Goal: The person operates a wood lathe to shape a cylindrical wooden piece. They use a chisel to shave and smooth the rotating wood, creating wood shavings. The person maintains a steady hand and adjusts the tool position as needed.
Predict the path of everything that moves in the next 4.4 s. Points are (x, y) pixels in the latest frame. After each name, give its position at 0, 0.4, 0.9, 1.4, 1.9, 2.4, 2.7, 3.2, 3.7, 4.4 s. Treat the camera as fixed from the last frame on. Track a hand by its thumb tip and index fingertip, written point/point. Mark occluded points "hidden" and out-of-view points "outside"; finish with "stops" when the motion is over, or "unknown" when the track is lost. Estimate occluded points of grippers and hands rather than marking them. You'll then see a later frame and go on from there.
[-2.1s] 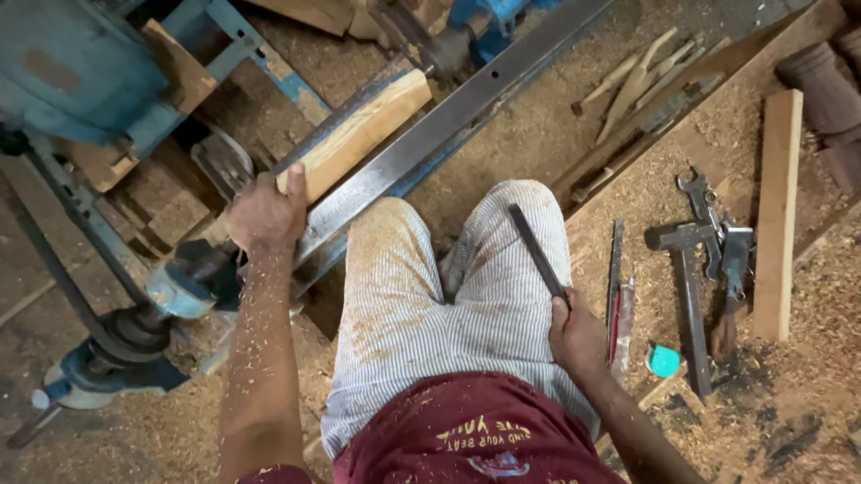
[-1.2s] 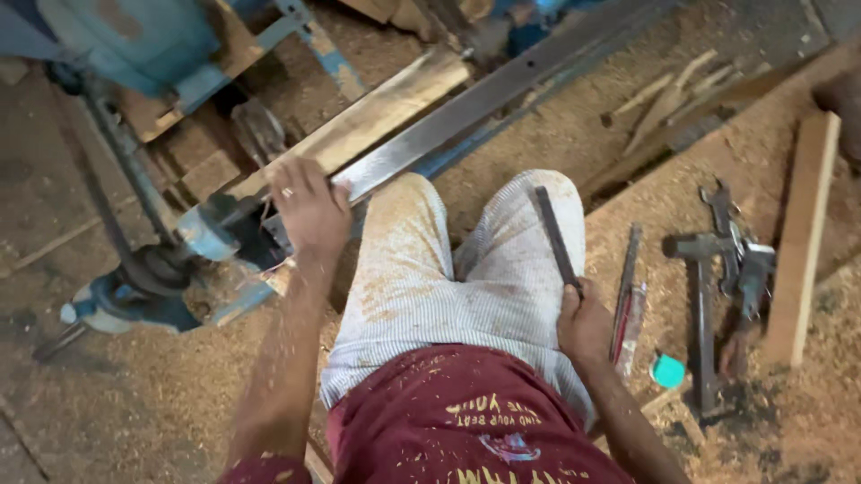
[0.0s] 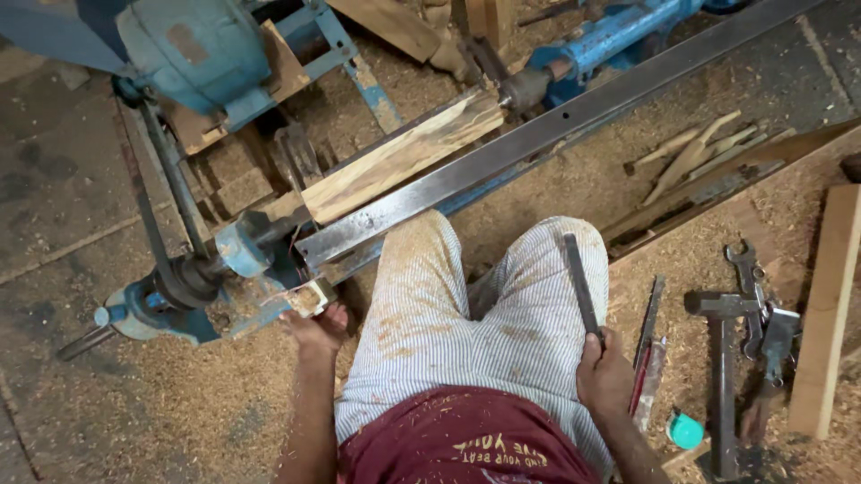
left hand: (278, 311)/(322, 292) (277, 312)/(321, 291) (285, 312)/(334, 299) (292, 309)/(334, 300) (296, 305)/(331, 304) (296, 305)/(330, 306) (296, 305)/(330, 305) (296, 302)/(329, 303) (295, 302)/(327, 301) (293, 309)/(340, 302)

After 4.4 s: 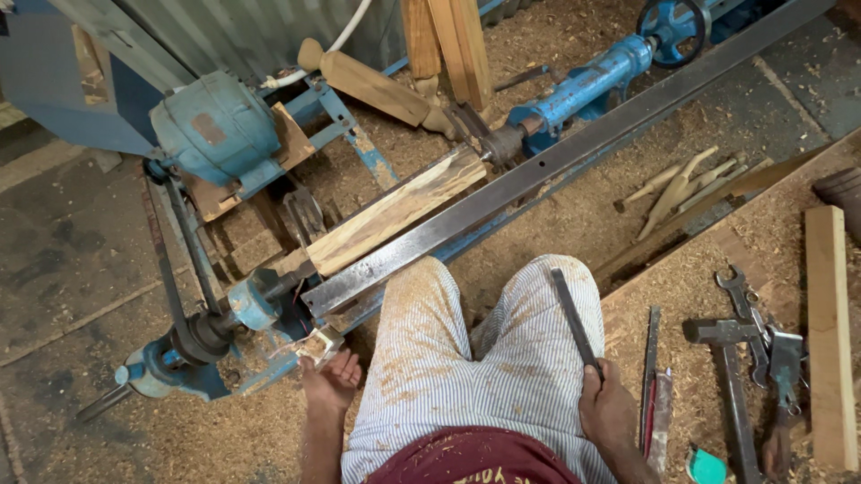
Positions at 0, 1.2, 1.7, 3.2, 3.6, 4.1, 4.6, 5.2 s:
dark steel chisel: (577, 325) (580, 322) (566, 326) (524, 339) (500, 290) (476, 280) (444, 308) (419, 325)
pale wooden turning blank: (397, 210) (397, 210) (387, 221) (375, 224) stops
left hand: (299, 360)/(344, 352) (352, 300)/(350, 299) (373, 171)/(361, 180) (484, 376)/(482, 342) (512, 313)/(520, 309) (464, 292)/(466, 271) (427, 291)/(440, 265) (396, 300)/(405, 277)
right hand: (590, 369)/(599, 365) (594, 365)/(606, 363) (578, 368)/(584, 362) (548, 377)/(556, 361) (508, 331)/(518, 315) (488, 330)/(484, 337) (461, 340)/(458, 313) (434, 357)/(430, 326)

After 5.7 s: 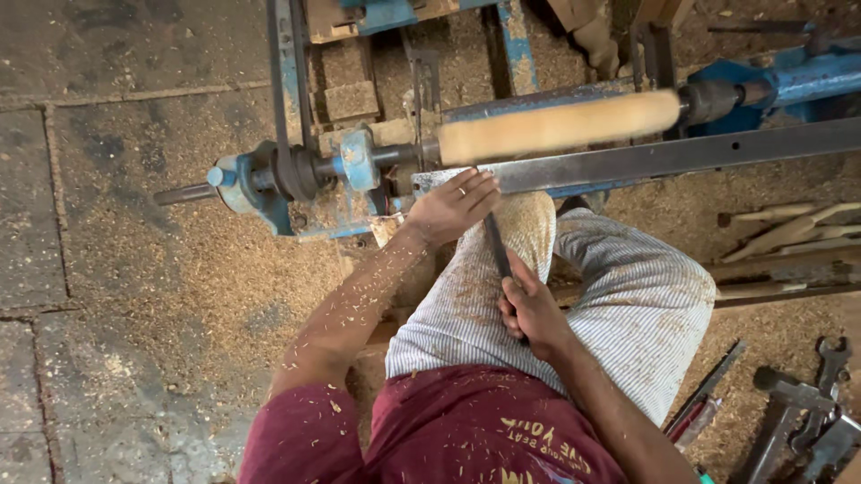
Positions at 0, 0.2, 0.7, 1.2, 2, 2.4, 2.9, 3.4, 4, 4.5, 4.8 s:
left hand: (477, 207)/(497, 191) (473, 207)/(489, 189) (465, 205)/(479, 182) (478, 205)/(493, 183) (486, 200)/(502, 177) (470, 189)/(486, 168) (467, 198)/(484, 180) (476, 207)/(488, 182) (473, 201)/(484, 181) (481, 199)/(493, 176) (493, 194)/(511, 175)
right hand: (506, 280)/(504, 249) (505, 280)/(501, 250) (508, 271)/(505, 240) (507, 279)/(507, 248) (508, 278)/(509, 247) (503, 269)/(503, 237) (508, 273)/(503, 243) (513, 276)/(511, 245) (508, 276)/(505, 246) (519, 271)/(520, 242) (505, 273)/(514, 247)

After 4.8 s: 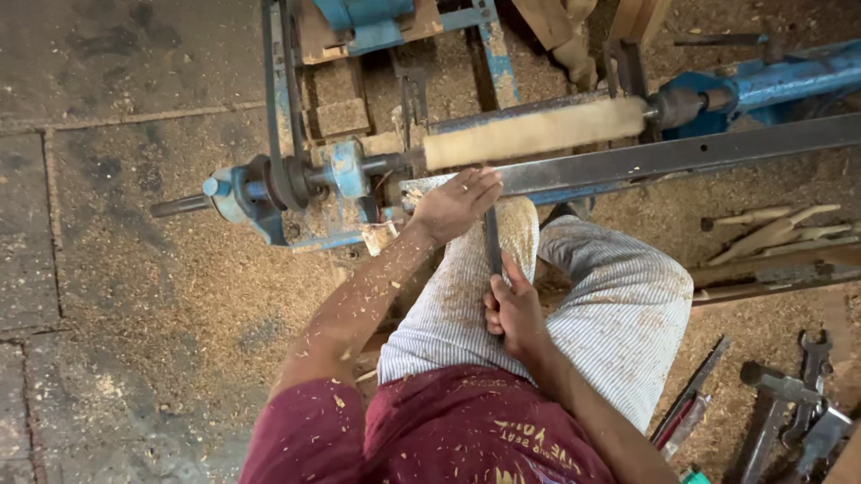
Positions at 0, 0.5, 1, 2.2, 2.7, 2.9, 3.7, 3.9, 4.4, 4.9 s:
dark steel chisel: (492, 245) (501, 241) (497, 242) (524, 242) (500, 240) (504, 240) (520, 236) (507, 236) (518, 236) (528, 235)
left hand: (479, 203)/(496, 183) (475, 204)/(481, 184) (483, 201)/(500, 178) (490, 202)/(497, 180) (490, 206)/(511, 182) (491, 205)/(509, 181) (507, 200)/(516, 176) stops
right hand: (494, 281)/(502, 254) (518, 273)/(515, 244) (500, 279)/(503, 251) (539, 266)/(533, 240) (497, 275)/(507, 248) (505, 276)/(512, 250) (525, 270)/(526, 244) (506, 270)/(513, 248) (522, 271)/(523, 243) (537, 265)/(535, 241)

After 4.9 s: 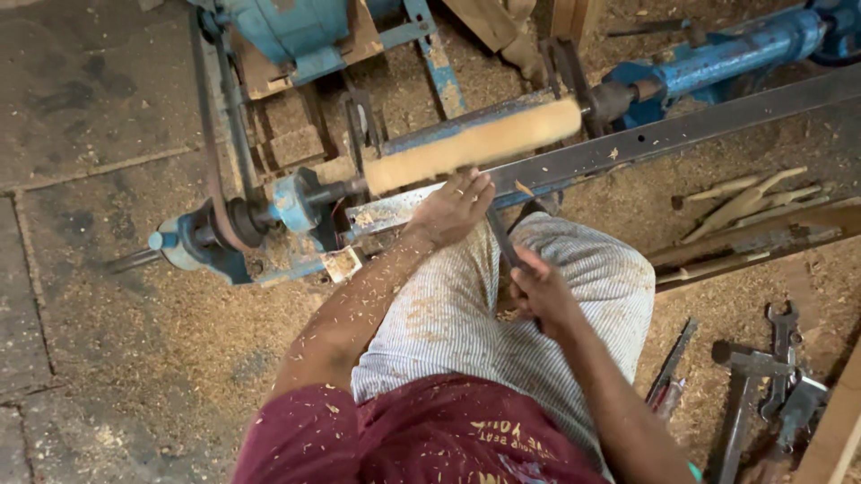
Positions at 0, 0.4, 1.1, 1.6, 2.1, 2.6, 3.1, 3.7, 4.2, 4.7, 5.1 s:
dark steel chisel: (503, 242) (487, 245) (513, 238) (504, 241) (506, 239) (521, 235) (508, 239) (524, 237) (537, 235) stops
left hand: (478, 209)/(486, 182) (474, 212)/(494, 186) (480, 205)/(488, 181) (486, 210)/(506, 183) (488, 208)/(507, 181) (489, 208)/(497, 181) (494, 206)/(511, 181) (506, 206)/(519, 181) (507, 203)/(513, 178) (509, 205)/(524, 180) (516, 204)/(531, 181)
right hand: (514, 272)/(512, 247) (485, 278)/(489, 253) (530, 268)/(524, 242) (505, 275)/(507, 249) (509, 276)/(510, 247) (539, 264)/(530, 240) (510, 273)/(513, 248) (527, 274)/(527, 246) (553, 267)/(544, 241) (531, 271)/(532, 246) (534, 271)/(535, 245)

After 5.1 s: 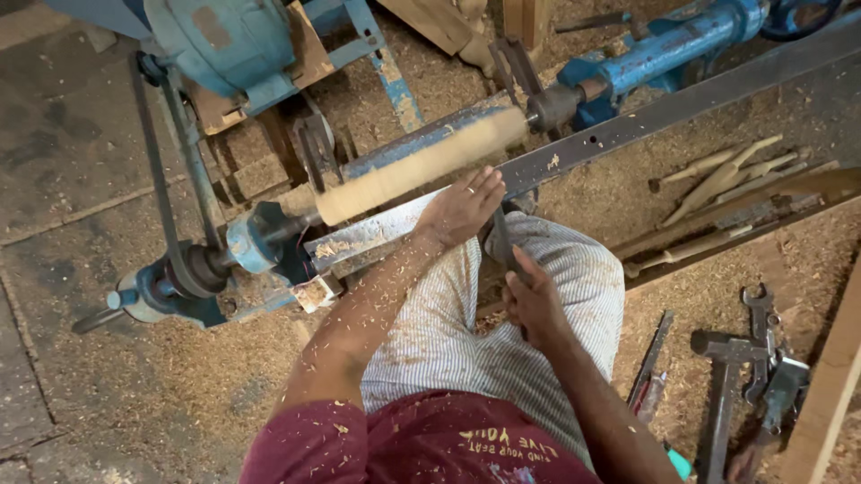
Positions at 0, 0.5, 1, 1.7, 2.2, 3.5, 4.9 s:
dark steel chisel: (504, 239) (512, 237) (520, 233) (523, 233) (525, 234) (534, 232) (557, 216)
left hand: (487, 208)/(500, 183) (488, 208)/(494, 183) (490, 204)/(489, 179) (508, 203)/(520, 179) (502, 204)/(510, 179) (519, 202)/(534, 176) (518, 192)/(521, 168)
right hand: (509, 276)/(510, 248) (526, 273)/(521, 245) (541, 264)/(530, 240) (525, 270)/(528, 244) (538, 269)/(534, 243) (539, 267)/(540, 242) (583, 242)/(566, 223)

